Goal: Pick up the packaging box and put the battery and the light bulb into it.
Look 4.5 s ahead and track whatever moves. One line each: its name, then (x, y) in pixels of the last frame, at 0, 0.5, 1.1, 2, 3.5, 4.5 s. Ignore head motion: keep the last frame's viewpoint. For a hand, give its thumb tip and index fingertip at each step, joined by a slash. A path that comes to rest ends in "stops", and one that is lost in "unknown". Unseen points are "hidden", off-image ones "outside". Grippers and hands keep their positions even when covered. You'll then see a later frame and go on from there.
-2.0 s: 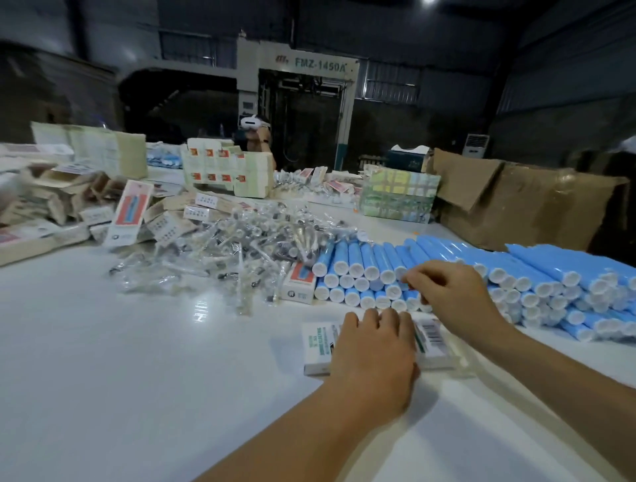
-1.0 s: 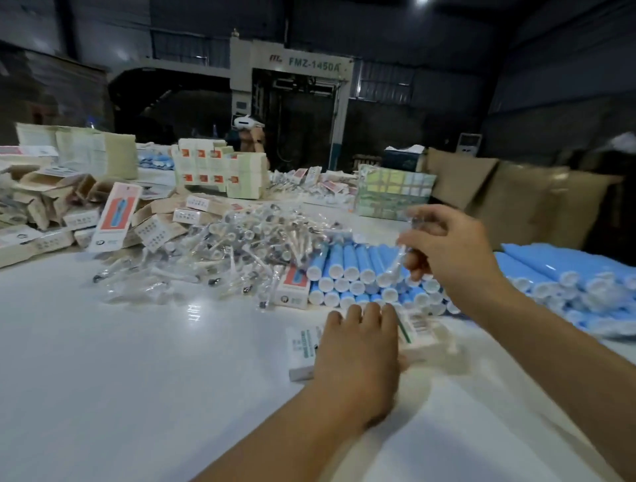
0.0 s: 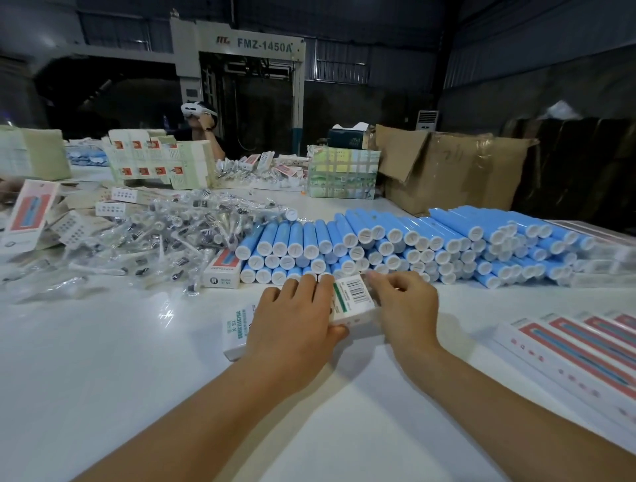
white printed packaging box: (298, 316) (280, 306) (283, 317) (294, 316) (287, 317) (284, 328)
left hand: (349, 311)/(329, 261) (327, 293)/(301, 246) (340, 311)/(320, 262) (352, 305)/(327, 256) (343, 322)/(317, 273) (342, 324)/(318, 280)
right hand: (370, 265)/(370, 288) (378, 270)/(372, 275) (352, 291)/(355, 258) (344, 279)/(337, 276) (349, 286)/(338, 265) (351, 291)/(342, 292)

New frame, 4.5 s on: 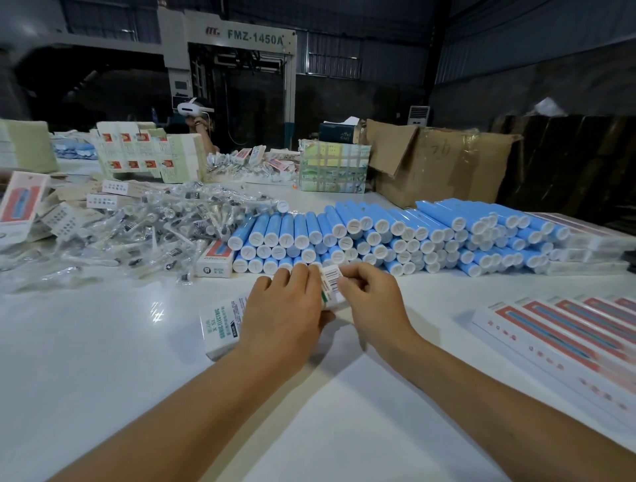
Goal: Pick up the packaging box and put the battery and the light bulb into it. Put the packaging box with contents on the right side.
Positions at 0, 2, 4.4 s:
white printed packaging box: (275, 311) (561, 349) (561, 349)
white printed packaging box: (18, 207) hidden (149, 199)
left hand: (331, 308)/(308, 267) (319, 310)/(320, 327) (163, 223)/(175, 215)
right hand: (339, 278)/(331, 278) (350, 292)/(339, 289) (324, 315)/(317, 316)

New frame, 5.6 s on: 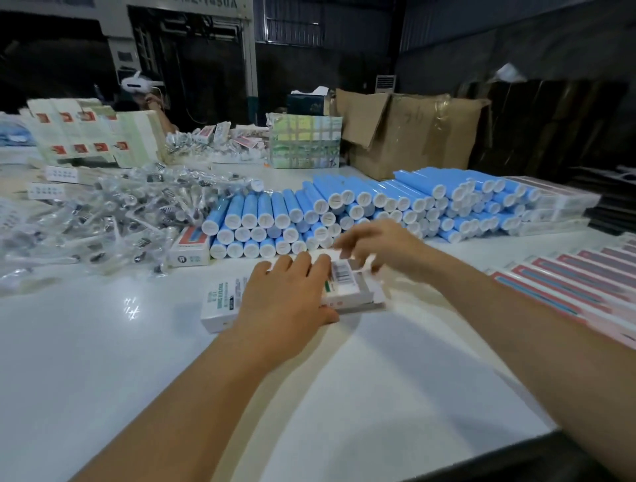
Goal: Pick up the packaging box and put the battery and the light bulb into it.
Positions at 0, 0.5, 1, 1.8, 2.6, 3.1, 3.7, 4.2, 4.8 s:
white printed packaging box: (288, 294) (301, 292) (298, 293) (286, 281) hidden hidden (289, 282) (286, 281) (275, 281)
blue tube with white cap: hidden hidden (292, 206) (384, 236) hidden hidden hidden hidden hidden
small bulb in clear wrapper: hidden hidden hidden hidden hidden (78, 257) (342, 184) (354, 242) hidden
left hand: (344, 301)/(329, 248) (337, 289)/(324, 250) (345, 291)/(328, 248) (340, 269)/(316, 226) unknown
right hand: (351, 251)/(335, 253) (285, 194)/(291, 196) (297, 199)/(298, 198) (399, 215)/(433, 196) (143, 252)/(148, 258) (93, 254)/(97, 253) (356, 163)/(365, 151) (354, 225)/(345, 244) (341, 253)/(333, 262)

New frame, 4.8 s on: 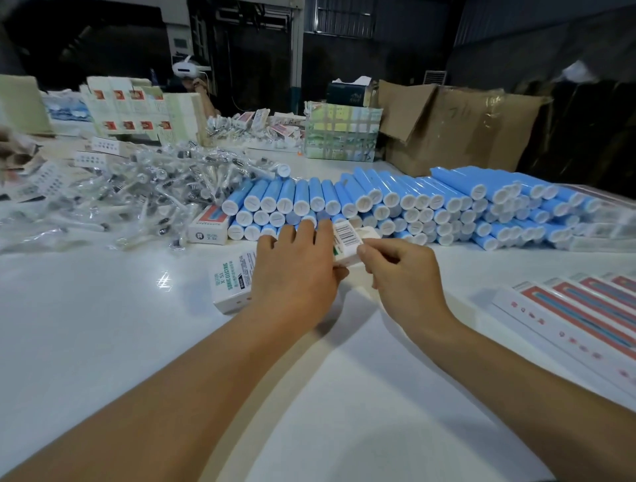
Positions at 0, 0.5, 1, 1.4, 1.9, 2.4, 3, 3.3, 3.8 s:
white printed packaging box: (288, 266) (301, 276) (294, 268) (296, 275) (298, 267) (300, 274) (296, 276) (287, 278) (278, 258)
left hand: (346, 254)/(324, 205) (362, 272)/(343, 221) (364, 254)/(333, 206) (346, 285)/(341, 235) (364, 277)/(339, 228) (356, 291)/(339, 238) (348, 272)/(342, 233) (353, 276)/(335, 231) (364, 231)/(332, 197)
right hand: (360, 245)/(350, 254) (378, 249)/(357, 244) (377, 220)/(370, 224) (353, 243)/(345, 261) (369, 237)/(347, 232) (366, 244)/(338, 241) (361, 252)/(348, 261) (353, 249)/(340, 252) (360, 236)/(356, 240)

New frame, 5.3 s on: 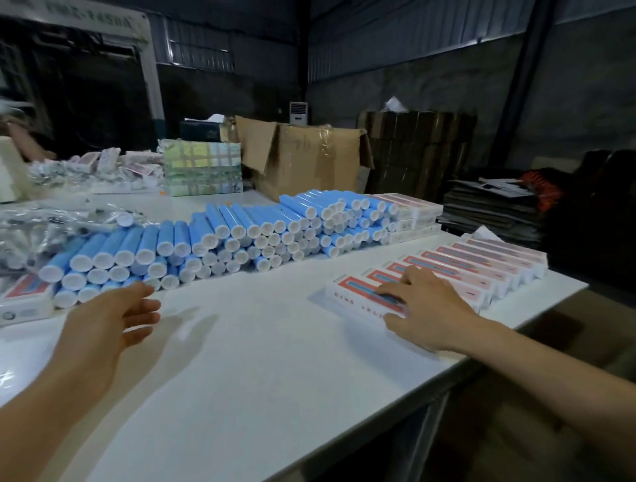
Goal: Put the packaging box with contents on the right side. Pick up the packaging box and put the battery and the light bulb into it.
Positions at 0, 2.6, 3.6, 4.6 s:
white printed packaging box: hidden outside (131, 341) (117, 331)
blue tube with white cap: hidden hidden (196, 221) (226, 265)
left hand: (143, 285)/(158, 292) outside (168, 331)/(164, 284) (172, 306)/(147, 265)
right hand: (376, 308)/(368, 280) (181, 322)/(164, 328) (195, 212)/(193, 221) (227, 245)/(239, 236)

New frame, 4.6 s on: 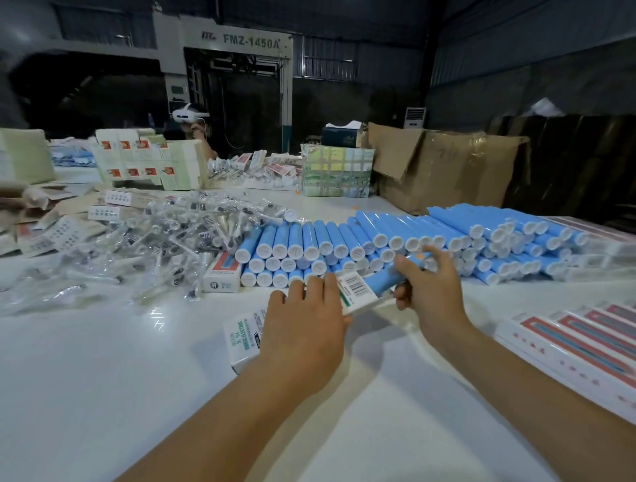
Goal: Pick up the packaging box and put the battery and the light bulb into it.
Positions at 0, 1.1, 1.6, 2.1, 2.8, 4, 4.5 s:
white printed packaging box: (300, 320) hidden (300, 317) (317, 319) (305, 313) (316, 314) (318, 325)
small bulb in clear wrapper: hidden (254, 205) (407, 259) (401, 279) hidden hidden hidden
right hand: (397, 256)/(409, 248) (272, 204)/(258, 197) (416, 245)/(417, 226) (402, 264)/(419, 258) (381, 283)/(376, 281) (387, 264)/(403, 243) (370, 284)/(357, 296)

